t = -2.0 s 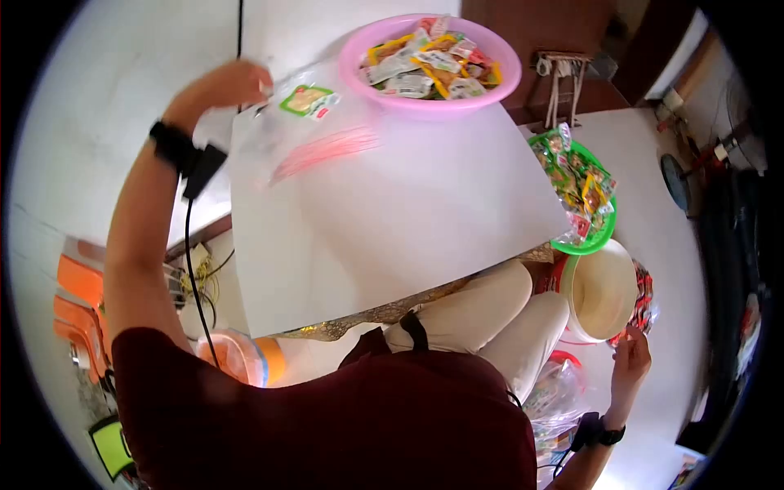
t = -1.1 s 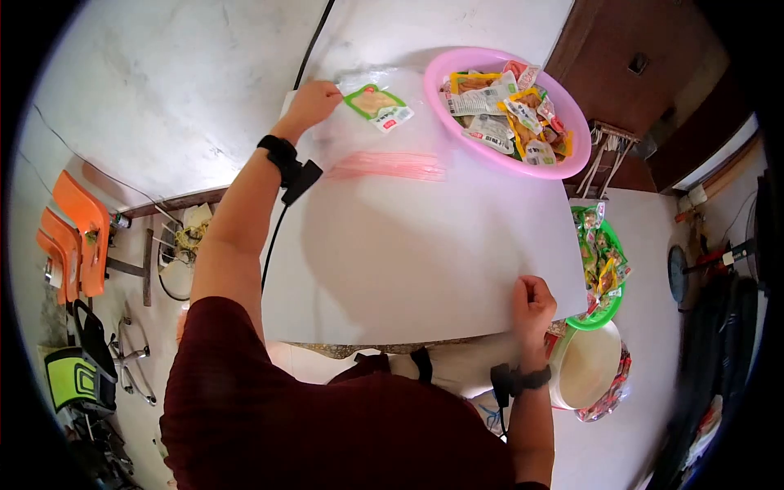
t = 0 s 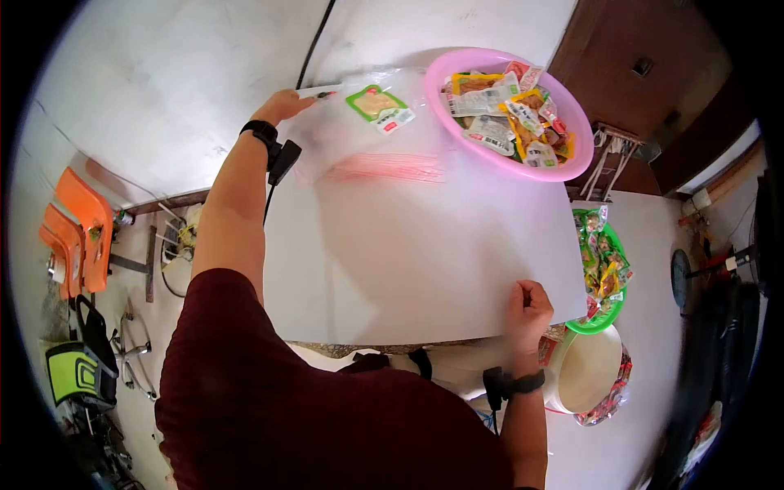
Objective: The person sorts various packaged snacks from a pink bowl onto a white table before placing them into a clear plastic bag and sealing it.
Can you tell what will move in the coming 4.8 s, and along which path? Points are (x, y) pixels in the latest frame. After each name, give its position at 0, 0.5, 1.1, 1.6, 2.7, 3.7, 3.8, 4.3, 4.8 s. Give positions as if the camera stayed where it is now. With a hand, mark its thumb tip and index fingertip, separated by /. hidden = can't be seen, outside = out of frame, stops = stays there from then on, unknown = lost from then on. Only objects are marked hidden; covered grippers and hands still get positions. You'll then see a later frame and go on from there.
clear zip bag: hidden (322, 145) (324, 156) (314, 155) (381, 112) (487, 252) (513, 253) (551, 231) (565, 236)
clear zip bag: hidden (317, 153) (327, 164) (315, 164) (361, 172) (356, 176) stops
left hand: (314, 105)/(298, 105) (291, 124)/(288, 124) (283, 170)/(293, 159) (279, 156)/(278, 148) (356, 137)/(356, 113) (436, 267)/(442, 260) (460, 274)/(465, 266) (470, 69)/(465, 65) (528, 109)/(518, 92)
right hand: (517, 287)/(517, 287) (514, 282)/(513, 283) (358, 210)/(351, 184) (338, 167)/(338, 165) (428, 115)/(426, 117) (510, 320)/(514, 310) (522, 322)/(526, 314) (545, 291)/(550, 288) (549, 287)/(553, 289)

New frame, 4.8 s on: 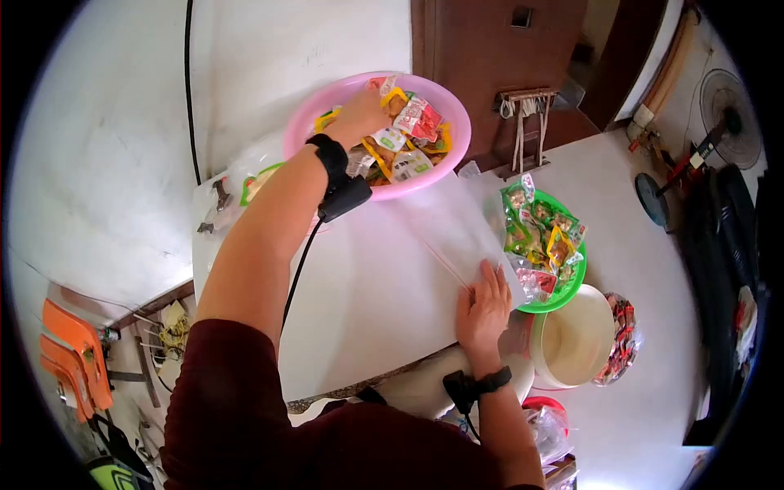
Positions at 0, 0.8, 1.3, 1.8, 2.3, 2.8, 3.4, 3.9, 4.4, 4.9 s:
yellow snack packet: (392, 105) (336, 283) (361, 289) stops
yellow snack packet: hidden (388, 150) (388, 150) (395, 141) (288, 212) (318, 278) stops
red snack packet: (382, 86) (382, 86) (382, 86) (382, 86) (382, 86) (382, 86) (381, 92) (371, 89) (372, 56) (434, 115)
left hand: (389, 122)/(376, 110) (321, 296)/(328, 274) (328, 168)/(329, 151) (382, 144)/(370, 124) (267, 195)/(274, 174) (227, 192)/(231, 183) (378, 102)/(370, 90) (372, 107)/(364, 97) (371, 58)/(370, 58) (428, 117)/(416, 116)

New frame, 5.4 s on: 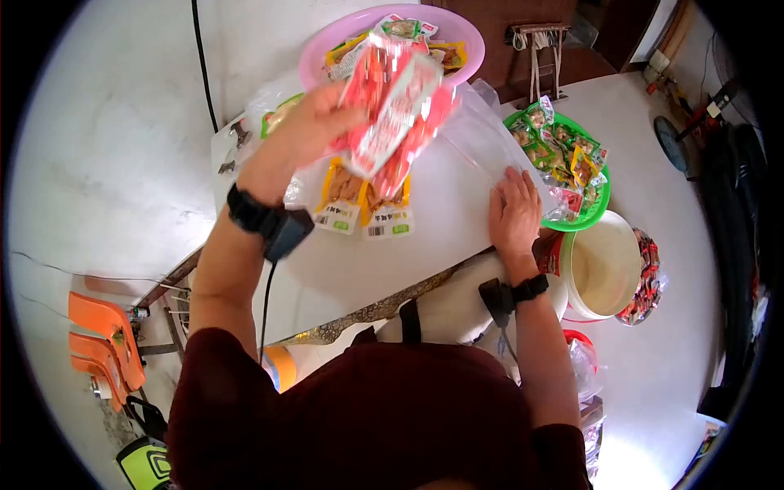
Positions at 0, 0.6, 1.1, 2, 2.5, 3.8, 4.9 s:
clear zip bag: (492, 149) (494, 168) (499, 183) (489, 181) (480, 172) (467, 185) (466, 190)
red snack packet: (386, 104) (327, 187) (327, 187) (327, 187) (327, 187) (330, 181) (316, 216)
red snack packet: (414, 145) (381, 176) (361, 196) (361, 196) (361, 196) (361, 196) (366, 190)
left hand: (364, 110)/(380, 93) (396, 200)/(403, 177) (436, 219)/(436, 218) (457, 230)/(454, 225) (455, 232)/(448, 232) (322, 200)/(312, 186) (324, 224)/(340, 214)
right hand: (497, 191)/(501, 186) (487, 220)/(489, 212) (486, 247)/(491, 238) (477, 238)/(481, 238) (474, 241)/(477, 236) (473, 245)/(470, 237) (461, 240)/(463, 241)

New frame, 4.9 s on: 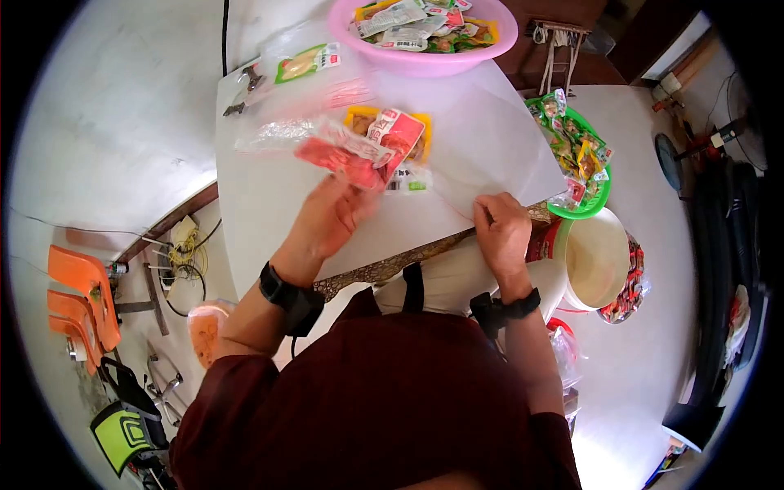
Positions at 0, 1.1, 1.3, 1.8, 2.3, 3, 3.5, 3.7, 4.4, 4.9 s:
clear zip bag: (490, 157) (498, 150) (499, 149) (499, 149) (502, 149) (502, 155) (506, 157) (510, 153) (520, 160) (508, 156)
red snack packet: (343, 157) (413, 241) (425, 231) (425, 227) (424, 231) (457, 159) (464, 161) (468, 156) (483, 133) (488, 130)
left hand: (345, 169)/(361, 162) (390, 234)/(392, 235) (401, 228)/(407, 229) (400, 221)/(408, 223) (401, 224)/(406, 226) (427, 201)/(431, 159) (449, 192)/(472, 162) (453, 169)/(479, 148) (473, 166)/(487, 155) (465, 157)/(482, 142)

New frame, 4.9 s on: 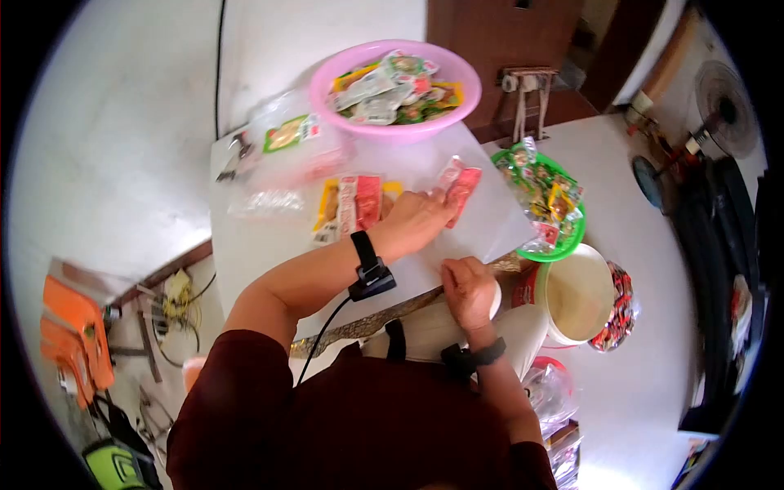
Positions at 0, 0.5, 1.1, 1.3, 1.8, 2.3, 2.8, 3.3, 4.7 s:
clear zip bag: (472, 214) (462, 217) (470, 218) (475, 217) (482, 218) (485, 222) (486, 221) (465, 228) (476, 219)
yellow snack packet: (327, 208) (327, 208) (327, 208) (327, 208) (327, 208) (327, 208) (327, 208) (347, 204) (458, 204)
red snack packet: (359, 203) (360, 209) (354, 200) (358, 229) (421, 265) (463, 234) (498, 211) stops
left hand: (434, 219)/(448, 204) (353, 225)/(329, 203) (356, 215)/(344, 196) (339, 239)/(340, 214) (404, 271)/(410, 248) (445, 241)/(448, 233) (475, 229)/(480, 224) (346, 225)/(337, 205) (441, 225)/(446, 200)
right hand: (447, 270)/(448, 266) (449, 269)/(449, 268) (448, 271)/(450, 268) (453, 268)/(455, 262) (455, 273)/(457, 261) (465, 277)/(468, 262) (460, 280)/(460, 265) (459, 277)/(457, 267) (457, 268)/(458, 257)

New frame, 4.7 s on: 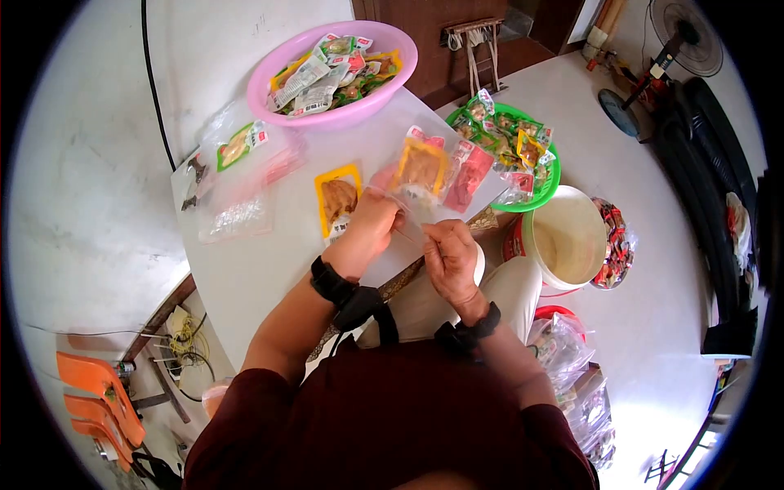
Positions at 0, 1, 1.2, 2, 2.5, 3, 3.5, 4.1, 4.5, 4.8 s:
yellow snack packet: (339, 202) (339, 202) (343, 203) (333, 199) (338, 262) (416, 215) (443, 189) (458, 174) (451, 167) (451, 167)
left hand: (403, 199)/(403, 171) (332, 231)/(315, 215) (341, 224)/(318, 202) (324, 212)/(305, 196) (315, 273)/(324, 249) (391, 231)/(399, 213) (417, 210)/(419, 191) (431, 213)/(435, 189) (413, 248)/(425, 226) (328, 113)/(313, 97)

